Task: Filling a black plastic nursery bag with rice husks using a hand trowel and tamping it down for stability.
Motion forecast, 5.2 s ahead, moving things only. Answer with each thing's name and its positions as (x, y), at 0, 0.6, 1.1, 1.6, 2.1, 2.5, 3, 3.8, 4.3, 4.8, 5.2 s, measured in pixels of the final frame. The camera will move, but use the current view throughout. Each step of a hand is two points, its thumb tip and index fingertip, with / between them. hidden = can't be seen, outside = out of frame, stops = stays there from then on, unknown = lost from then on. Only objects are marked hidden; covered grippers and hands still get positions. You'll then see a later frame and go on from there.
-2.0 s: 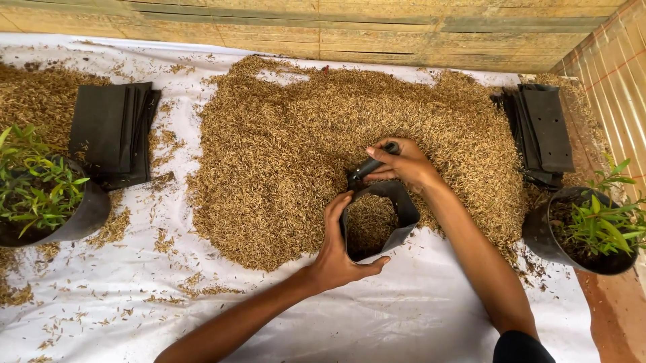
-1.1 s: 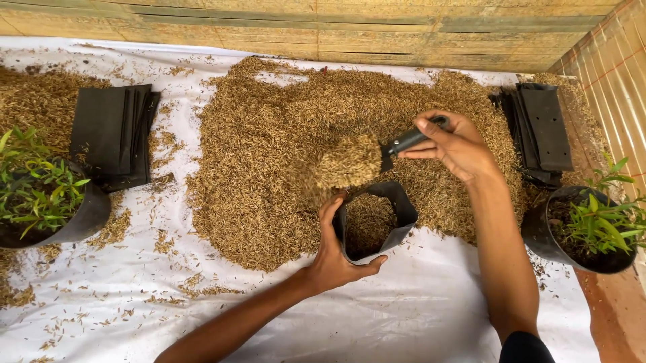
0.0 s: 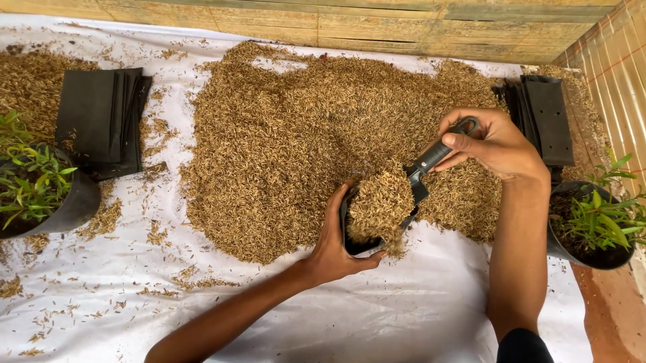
black hand trowel: (414, 176) (422, 176) (408, 205) (407, 212) (406, 235) (418, 212) (402, 193) (404, 191) (387, 200) (375, 203) (401, 202)
right hand: (444, 142)/(443, 137) (446, 162)/(448, 149) (411, 212)/(403, 205) (411, 230)/(399, 214) (408, 258)/(391, 238) (418, 229)/(409, 205) (392, 193)/(391, 184) (392, 184)/(383, 183) (382, 204)/(367, 204) (367, 205)/(358, 204) (386, 189)/(386, 192)

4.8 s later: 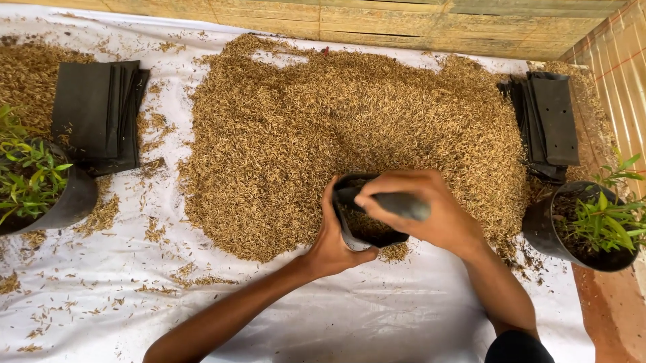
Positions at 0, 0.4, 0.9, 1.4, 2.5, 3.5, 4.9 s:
black hand trowel: (378, 200) (405, 199) (410, 195) (413, 186) (395, 190) (403, 193) (408, 198)
right hand: (370, 201)/(361, 200) (390, 186)/(390, 189) (397, 183)/(398, 195) (398, 175)/(400, 180) (387, 186)/(383, 182) (398, 194)/(392, 192) (397, 188)/(422, 215)

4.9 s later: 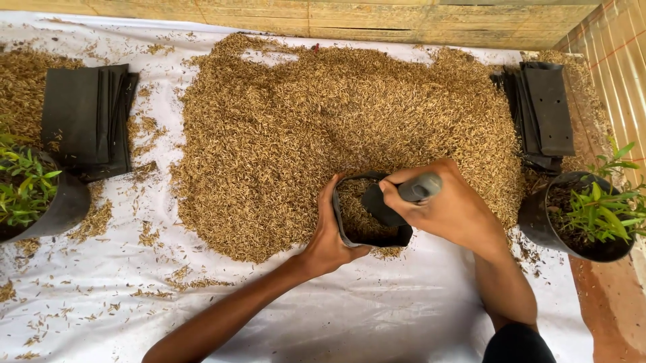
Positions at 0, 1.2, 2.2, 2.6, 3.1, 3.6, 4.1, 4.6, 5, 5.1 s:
black hand trowel: (396, 197) (382, 207) (380, 188) (383, 187) (384, 186) (470, 115) (453, 129) (429, 126) (359, 139) (350, 143)
right hand: (384, 187)/(410, 213) (364, 199)/(384, 226) (369, 178)/(362, 187) (374, 183)/(368, 178) (379, 178)/(378, 184) (467, 88)/(479, 99) (458, 118)/(462, 110) (441, 105)/(447, 108) (369, 125)/(373, 126) (365, 138)/(363, 131)

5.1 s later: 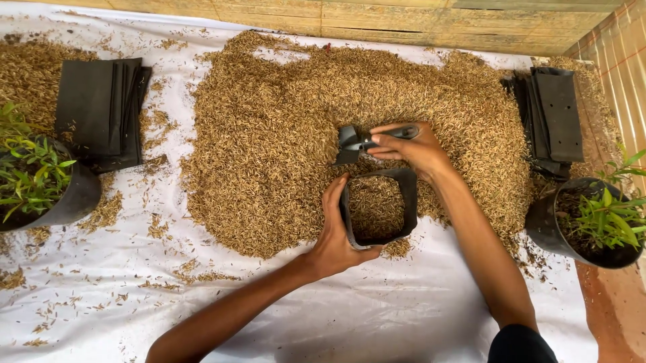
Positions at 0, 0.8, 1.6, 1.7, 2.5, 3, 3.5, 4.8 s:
black hand trowel: (361, 143) (354, 142) (444, 155) (442, 163) (419, 173) (434, 167) (434, 205) (412, 177)
right hand: (376, 139)/(375, 132) (380, 134)/(374, 126) (478, 136)/(464, 126) (477, 144)/(459, 134) (445, 159)/(431, 147) (448, 157)/(454, 145) (447, 205)/(450, 187) (430, 181)/(426, 166)

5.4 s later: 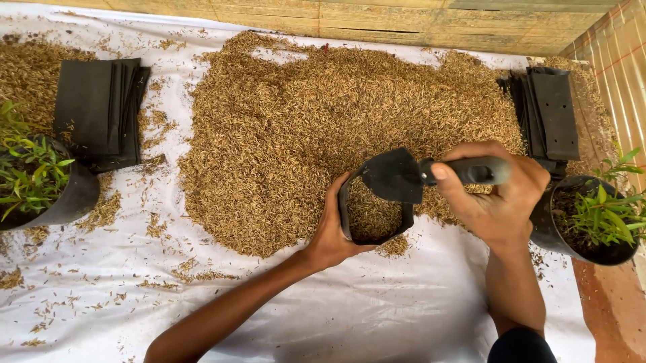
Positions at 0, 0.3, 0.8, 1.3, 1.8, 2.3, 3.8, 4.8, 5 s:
black hand trowel: (427, 172) (416, 174) (415, 174) (405, 175) (407, 177) (417, 188) (397, 202) (398, 200) (409, 188)
right hand: (433, 166)/(446, 158) (421, 168)/(433, 153) (421, 165)/(430, 153) (411, 173)/(422, 154) (415, 175)/(424, 160) (426, 192)/(444, 171) (399, 213)/(402, 186) (409, 216)/(405, 184) (419, 193)/(421, 170)

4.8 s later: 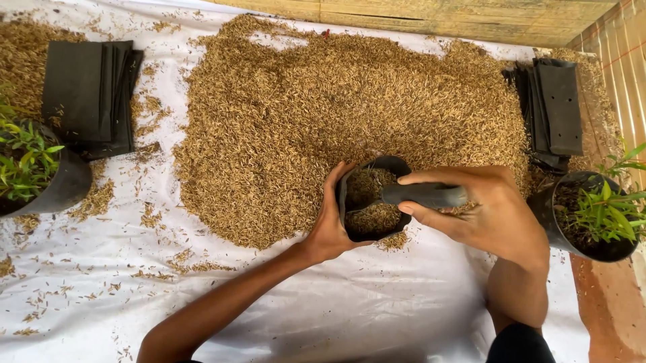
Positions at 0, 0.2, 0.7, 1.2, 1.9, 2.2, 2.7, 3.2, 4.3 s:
black hand trowel: (399, 196) (411, 184) (395, 185) (393, 188) (421, 159) (403, 178) (417, 169) (421, 177) (407, 209)
right hand: (410, 212)/(407, 179) (421, 188)/(424, 165) (407, 201)/(404, 167) (408, 206)/(400, 174) (433, 161)/(444, 150) (405, 194)/(406, 160) (413, 174)/(420, 154) (413, 178)/(423, 164) (408, 226)/(402, 197)

